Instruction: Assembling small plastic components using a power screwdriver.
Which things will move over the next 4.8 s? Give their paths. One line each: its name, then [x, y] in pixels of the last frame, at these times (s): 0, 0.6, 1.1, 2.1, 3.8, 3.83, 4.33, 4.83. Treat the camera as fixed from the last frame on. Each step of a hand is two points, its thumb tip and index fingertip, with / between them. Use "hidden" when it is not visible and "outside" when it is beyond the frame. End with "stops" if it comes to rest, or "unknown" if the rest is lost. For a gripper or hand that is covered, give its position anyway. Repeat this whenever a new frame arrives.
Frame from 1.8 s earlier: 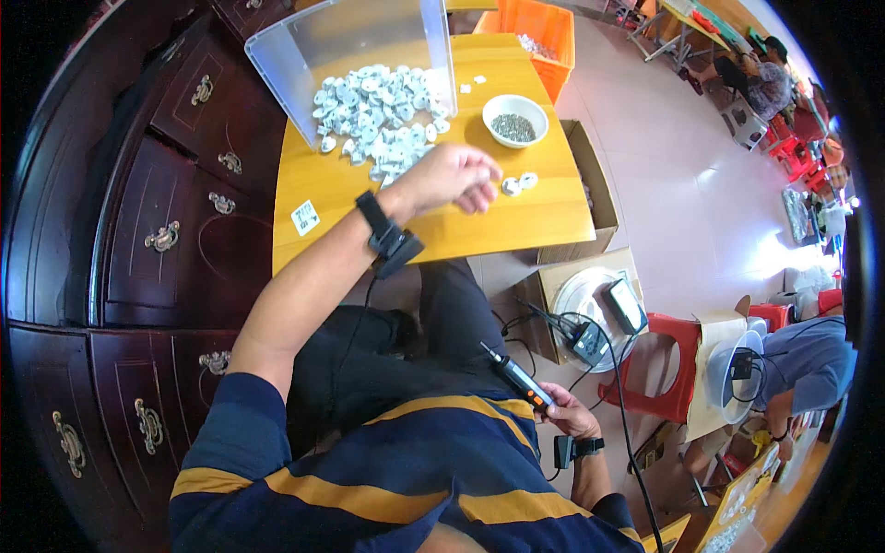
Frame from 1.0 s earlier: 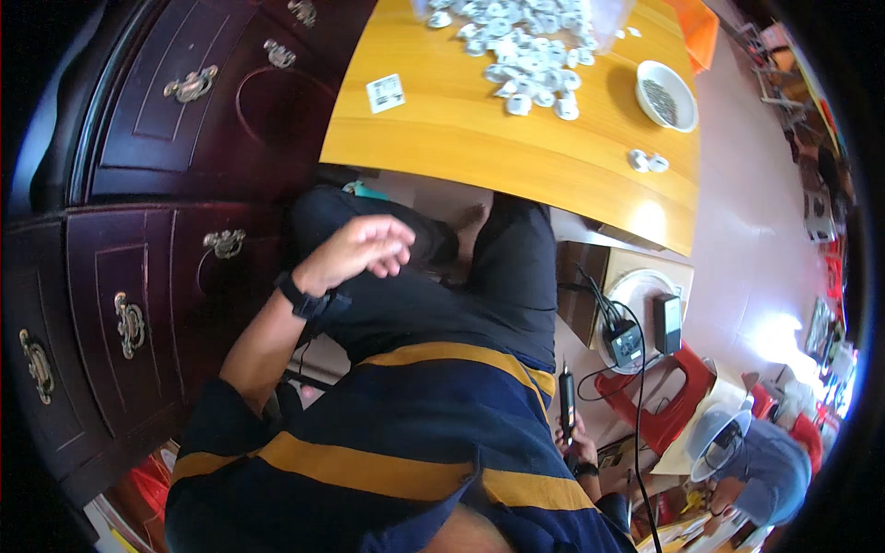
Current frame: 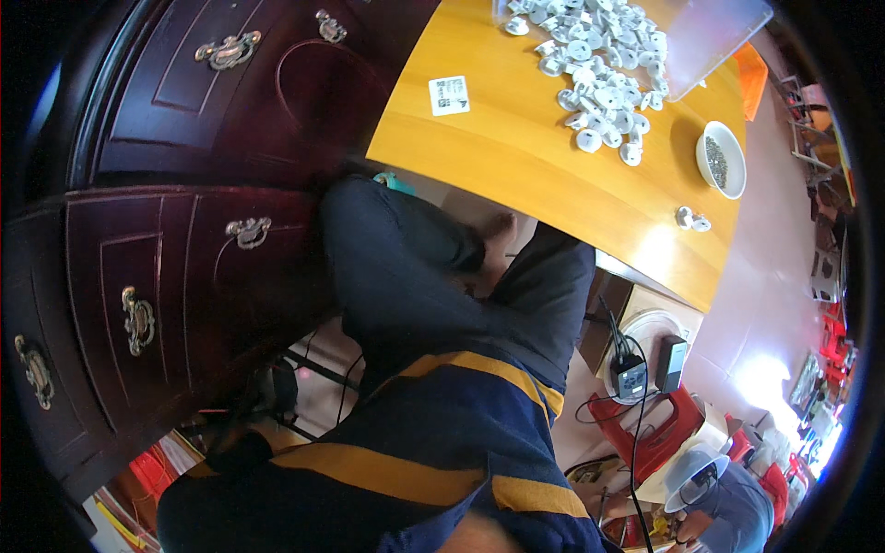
black power screwdriver: hidden hidden [335, 323] [314, 241] [447, 293] [450, 295] [460, 291] [466, 292]
left hand: [302, 456]/[306, 458] [394, 403]/[400, 399] [342, 327]/[343, 319] [313, 275]/[324, 200] [427, 314]/[448, 267] [428, 317]/[449, 270] [443, 323]/[462, 280] [451, 322]/[469, 279]
right hand: [551, 447]/[551, 425] [548, 443]/[543, 424] [546, 416]/[544, 402] [687, 458]/[689, 453] [710, 206]/[713, 198] [712, 202]/[715, 194] [704, 141]/[701, 140] [704, 138]/[704, 139]

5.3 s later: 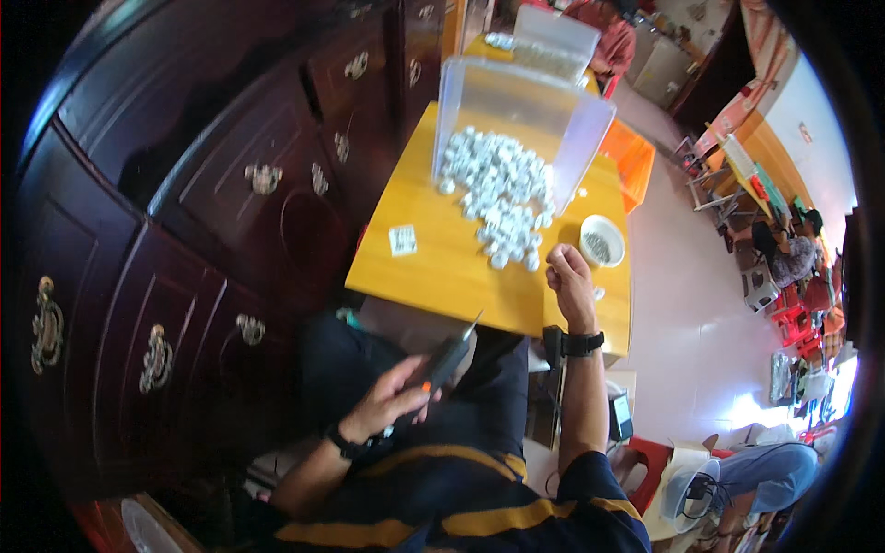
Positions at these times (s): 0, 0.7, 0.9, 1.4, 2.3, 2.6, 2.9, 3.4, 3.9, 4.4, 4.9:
black power screwdriver: [440, 369] [454, 368] [455, 368] [447, 372] [438, 362] [440, 365] [434, 368] [431, 370] [442, 364] [474, 343] [488, 332]
small round white plastic part: [532, 261] [532, 261] [532, 261] [532, 261] [536, 258] [545, 261] [544, 255] [550, 252] [553, 257] [534, 279] [533, 282]
tiny metal screw: hidden [496, 306] [497, 309] [491, 311] [475, 298] [480, 299] [476, 304] [475, 305] [485, 303] [517, 284] hidden
left hand: [426, 395]/[437, 365] [450, 379]/[459, 363] [449, 381]/[459, 364] [442, 376]/[456, 367] [437, 371]/[446, 354] [439, 372]/[448, 356] [432, 378]/[441, 363] [428, 378]/[439, 364] [438, 373]/[448, 359] [476, 350]/[481, 341] [495, 336]/[493, 336]
right hand: [555, 249]/[552, 254] [505, 296]/[505, 291] [500, 300]/[500, 296] [499, 303]/[499, 298] [527, 262]/[534, 249] [535, 261]/[544, 253] [535, 256]/[545, 251] [543, 252]/[552, 245] [552, 254]/[550, 249] [529, 278]/[528, 269] [530, 277]/[526, 272]

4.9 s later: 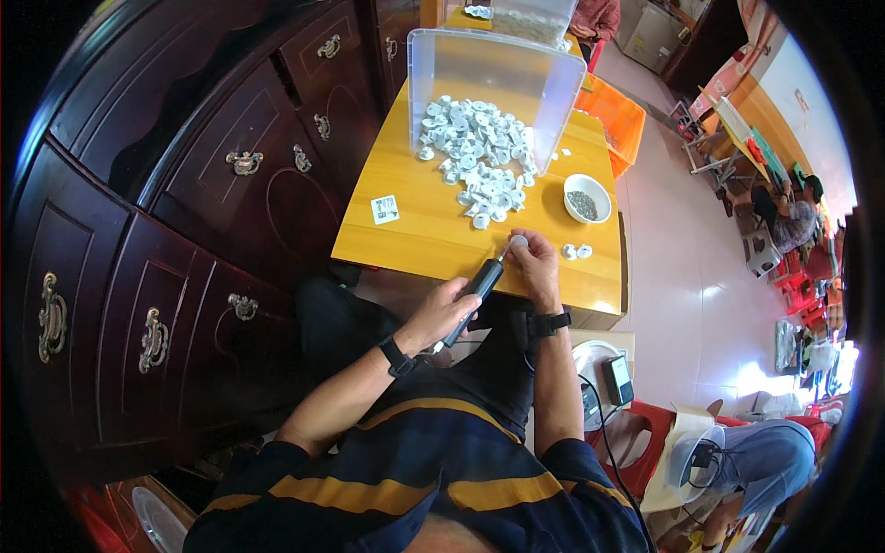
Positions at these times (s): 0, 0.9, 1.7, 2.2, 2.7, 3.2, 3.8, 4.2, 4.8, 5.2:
black power screwdriver: [473, 294] [474, 294] [476, 294] [477, 294] [475, 296] [460, 297] [427, 306] [421, 315] [433, 313] [447, 322]

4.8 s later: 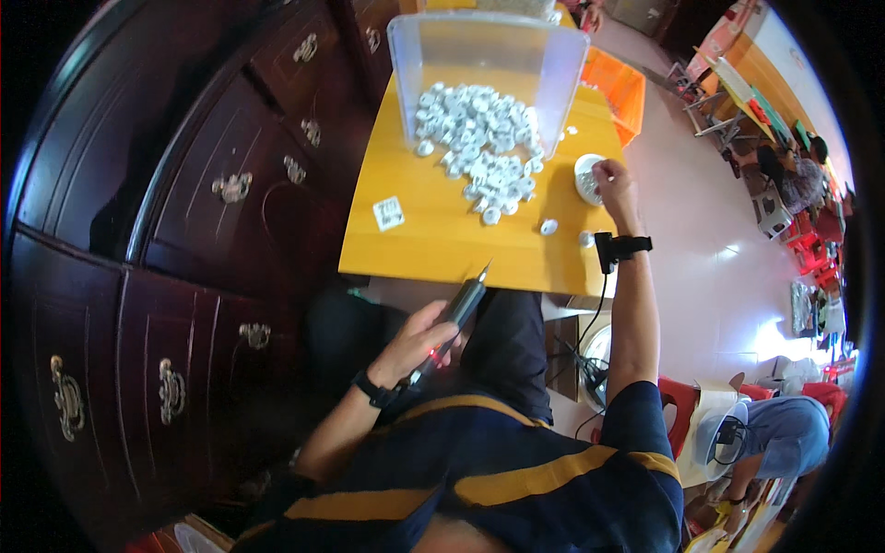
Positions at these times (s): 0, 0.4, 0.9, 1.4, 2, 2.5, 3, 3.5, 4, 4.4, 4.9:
black power screwdriver: [452, 318] [467, 326] [460, 328] [460, 327] [463, 314] [474, 307] [477, 305] [473, 305] stops
small round white plastic part: [549, 227] [549, 227] [549, 227] [549, 227] [550, 226] [529, 237] [521, 243] stops
left hand: [456, 326]/[463, 319] [471, 337]/[476, 319] [463, 338]/[471, 320] [463, 331]/[473, 323] [468, 327]/[472, 312] [477, 320]/[481, 304] stops
right hand: [597, 167]/[596, 169] [523, 244]/[519, 255] [511, 247]/[503, 255] [509, 254]/[500, 255] [552, 224]/[559, 214] [526, 237]/[525, 227] [517, 249]/[515, 235] stops

